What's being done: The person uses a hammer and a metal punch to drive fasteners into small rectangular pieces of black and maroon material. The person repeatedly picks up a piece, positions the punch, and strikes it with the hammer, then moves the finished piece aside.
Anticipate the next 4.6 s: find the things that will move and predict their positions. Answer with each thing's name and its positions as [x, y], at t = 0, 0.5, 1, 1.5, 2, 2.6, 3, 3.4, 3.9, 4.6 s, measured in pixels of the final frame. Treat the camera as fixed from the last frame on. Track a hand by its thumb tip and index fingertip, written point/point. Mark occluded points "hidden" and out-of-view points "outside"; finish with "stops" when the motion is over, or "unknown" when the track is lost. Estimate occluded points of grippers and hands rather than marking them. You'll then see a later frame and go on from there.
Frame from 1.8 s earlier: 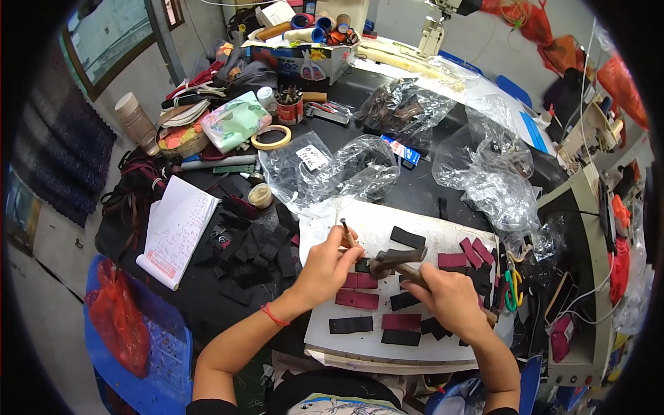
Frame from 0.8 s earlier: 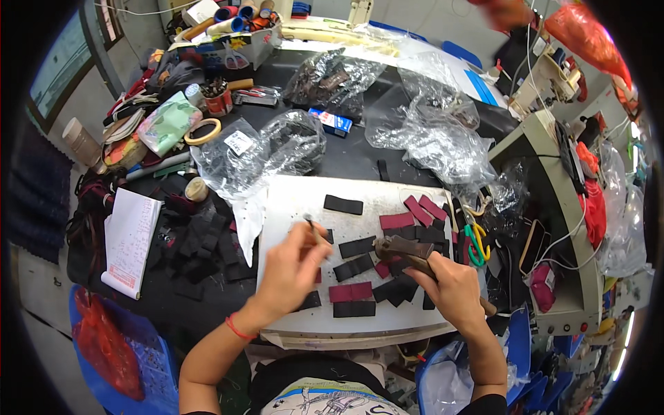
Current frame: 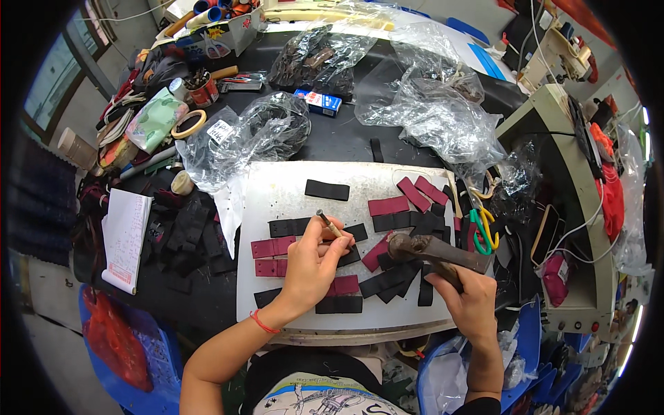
hammer: [440, 264] [427, 255] [436, 253] [428, 244] [376, 267] [398, 230] [382, 262] [486, 249] [442, 276] [431, 282]
metal punch: [330, 224] [338, 228] [347, 233] [329, 208] [300, 236] [335, 250] [305, 238] [340, 261] [331, 259] [329, 258]
left hand: [344, 237]/[341, 226] [357, 255]/[357, 243] [353, 245]/[351, 236] [341, 229]/[337, 214] [312, 249]/[313, 233] [327, 262]/[326, 249] [318, 252]/[314, 242] [330, 272]/[330, 261] [340, 268]/[339, 256] [341, 269]/[340, 261]
right hand: [432, 279]/[439, 264] [432, 269]/[440, 258] [430, 273]/[439, 255] [410, 270]/[424, 256] [372, 285]/[398, 276] [389, 258]/[413, 249] [379, 282]/[402, 275] [421, 276]/[432, 258] [431, 294]/[441, 279] [420, 300]/[427, 287]

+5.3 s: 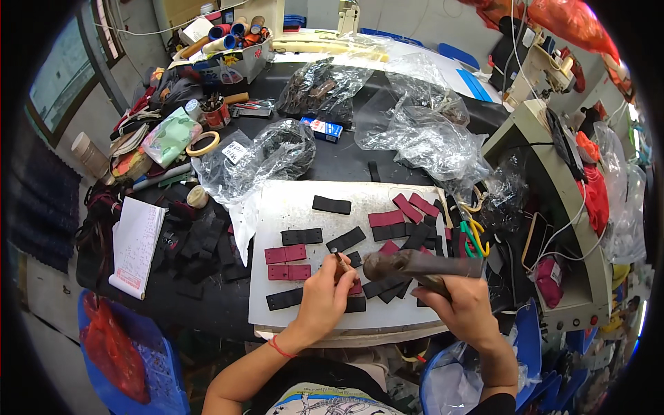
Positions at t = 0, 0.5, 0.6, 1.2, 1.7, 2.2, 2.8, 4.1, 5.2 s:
hammer: [427, 276] [433, 272] [464, 267] [380, 293] [372, 292] [387, 258] [379, 289] [431, 303] [438, 296]
metal punch: [339, 260] [348, 270] [357, 271] [300, 259] [310, 268] [332, 280] [318, 272] [348, 284] [360, 285]
left hand: [352, 276]/[350, 267] [355, 282]/[353, 274] [359, 288]/[359, 277] [311, 268]/[310, 251] [319, 279]/[320, 267] [329, 291]/[329, 277] [324, 283]/[323, 275] [356, 295]/[357, 286] [364, 298]/[359, 290]
right hand: [414, 298]/[421, 279] [426, 292]/[434, 274] [442, 288]/[449, 276] [375, 307]/[400, 299] [371, 307]/[395, 300] [385, 290]/[403, 279] [377, 304]/[400, 297] [420, 316]/[429, 296] [426, 312]/[434, 294]

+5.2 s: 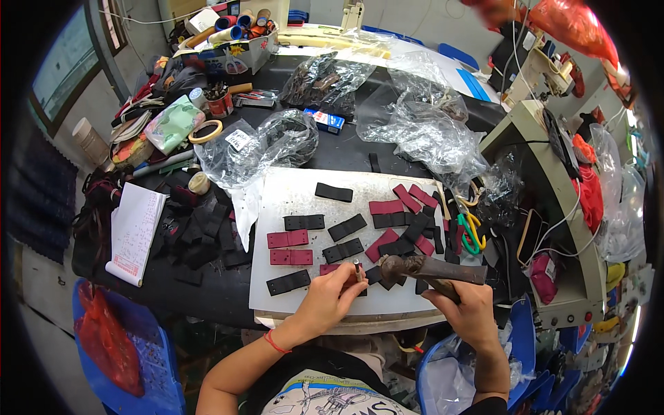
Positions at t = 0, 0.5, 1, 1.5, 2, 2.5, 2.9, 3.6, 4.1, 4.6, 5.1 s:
hammer: [437, 281] [432, 279] [383, 299] [387, 294] [399, 286] [384, 303] [486, 301] [464, 261] stops
metal punch: [359, 272] [361, 261] [307, 269] [322, 276] [323, 270] [321, 276] [348, 297] [291, 210] hidden hidden hidden
black strip: [304, 222] [304, 222] [304, 222] [304, 222] [304, 222] [304, 222] [304, 222] [304, 222] [308, 236] [285, 218] hidden
maroon strip: [287, 239] [287, 239] [287, 239] [287, 239] [287, 239] [287, 239] [287, 239] [287, 239] [301, 248] [278, 232] hidden
maroon strip: [290, 256] [290, 256] [290, 256] [290, 256] [290, 256] [290, 256] [290, 256] [290, 256] [300, 259] [277, 242] hidden
black strip: [342, 250] [342, 250] [342, 250] [342, 250] [342, 250] [342, 250] [342, 250] [342, 250] [334, 258] [315, 242] hidden
black strip: [342, 290] [342, 290] [342, 290] [342, 290] [342, 290] [342, 290] [342, 290] [342, 290] [329, 286] hidden hidden
left hand: [363, 285]/[359, 277] [363, 283]/[362, 272] [317, 280]/[316, 260] [327, 286]/[328, 271] [326, 284]/[325, 274] [326, 289]/[325, 279] [335, 306]/[338, 291] [298, 233]/[294, 212] [307, 290]/[304, 234] [266, 245]/[272, 225] [207, 236]/[185, 212]
right hand: [425, 298]/[432, 280] [423, 296]/[434, 284] [379, 314]/[401, 306] [387, 308]/[405, 296] [387, 305]/[409, 295] [382, 320]/[397, 309] [415, 314]/[426, 299] [406, 289]/[415, 265] [331, 296]/[333, 255] [318, 254]/[317, 231] [285, 253]/[303, 206]

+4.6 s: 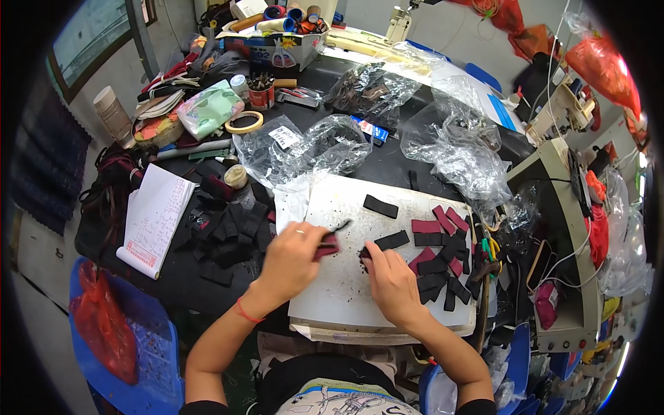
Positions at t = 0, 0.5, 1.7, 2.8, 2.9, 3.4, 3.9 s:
metal punch: hidden hidden hidden [335, 200] [331, 212] [320, 228] [365, 235]
black strip: [381, 206] [381, 206] [379, 207] [336, 233] [333, 234] [332, 241] hidden
black strip: [391, 241] [401, 239] [364, 271] stops
maroon strip: [444, 220] [444, 220] [444, 220] [379, 235] [380, 236] stops
maroon strip: [458, 219] [458, 219] [458, 219] [399, 241] [392, 243] [371, 295] [372, 305]
left hand: [309, 250]/[320, 231] [241, 232]/[220, 203] [367, 219]/[367, 211] [338, 241]/[336, 203] [332, 246]/[330, 214] [322, 239]/[322, 228] [361, 244]/[367, 237]
right hand: [361, 265]/[365, 242] [327, 260]/[350, 215] [450, 250]/[458, 237] [385, 249]/[387, 224] [384, 255]/[390, 224] [375, 302]/[373, 281] [398, 247]/[399, 244]

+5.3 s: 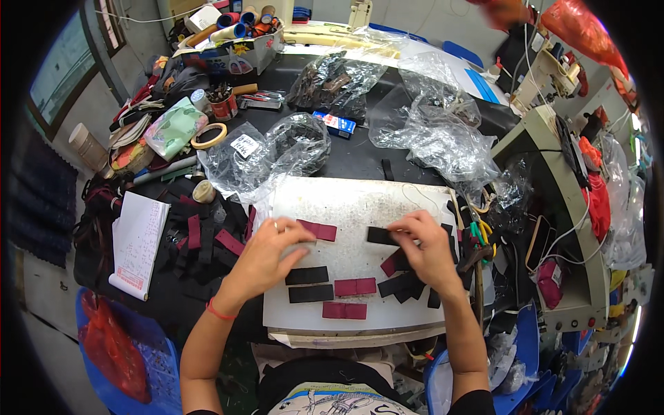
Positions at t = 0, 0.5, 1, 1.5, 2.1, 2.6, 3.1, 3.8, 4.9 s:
hammer: [478, 270] [478, 270] [478, 270] [478, 270] [480, 268] [481, 236] [489, 143] [394, 193] [336, 228]
metal punch: [307, 243] [326, 241] [316, 229] [307, 217] [300, 203] [306, 207] [328, 206] [311, 206] [272, 214]
maroon strip: [316, 230] [308, 242] [299, 256] stops
maroon strip: [390, 265] [390, 265] [409, 253] [313, 230] [290, 230] stops
black strip: [382, 236] [346, 263] stops
black strip: hidden hidden [448, 223] [344, 242] [354, 241] stops
left hand: [307, 256]/[310, 241] [329, 256]/[328, 244] [392, 255]/[391, 250] [301, 234]/[301, 220] [308, 208]/[306, 198] [314, 215]/[314, 207] [327, 221]/[329, 215] [318, 219]/[318, 212] [281, 222]/[281, 210]
right hand: [393, 240]/[389, 230] [410, 272]/[403, 254] [458, 225]/[452, 211] [351, 235]/[347, 226] [480, 279]/[486, 272] [473, 257]/[474, 256] [495, 178]/[465, 179] [398, 217]/[413, 212] [342, 248]/[366, 241]

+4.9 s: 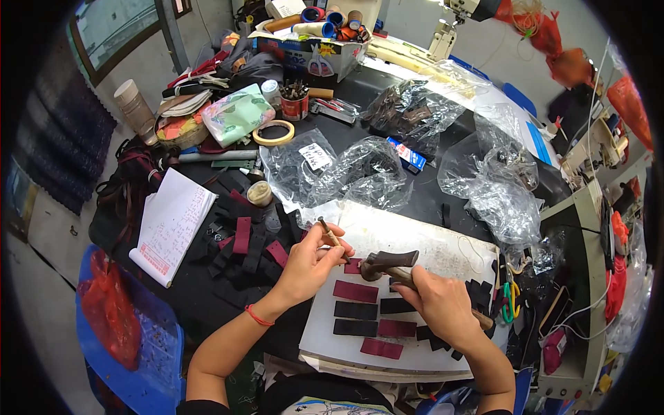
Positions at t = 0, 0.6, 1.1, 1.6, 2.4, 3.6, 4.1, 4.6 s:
hammer: [400, 271] [416, 252] [403, 271] [443, 265] [520, 298] [407, 303] [400, 303] [385, 297]
metal punch: [332, 236] [336, 237] [339, 238] [344, 230] [387, 284] [327, 248] [304, 250] [318, 254]
maroon strip: [356, 292] [356, 292] [356, 292] [356, 292] [356, 292] [342, 279] stops
left hand: [340, 247]/[341, 233] [357, 263]/[356, 253] [348, 253]/[346, 245] [357, 255]/[356, 244] [379, 293]/[380, 282] [340, 258]/[336, 245] [317, 258]/[316, 245] [325, 264]/[329, 249]
right hand: [395, 288]/[420, 286] [419, 269]/[435, 260] [402, 286]/[425, 284] [430, 282]/[447, 276] [460, 306]/[466, 305] [404, 313]/[426, 311] [395, 314]/[418, 310] [381, 310]/[407, 308]

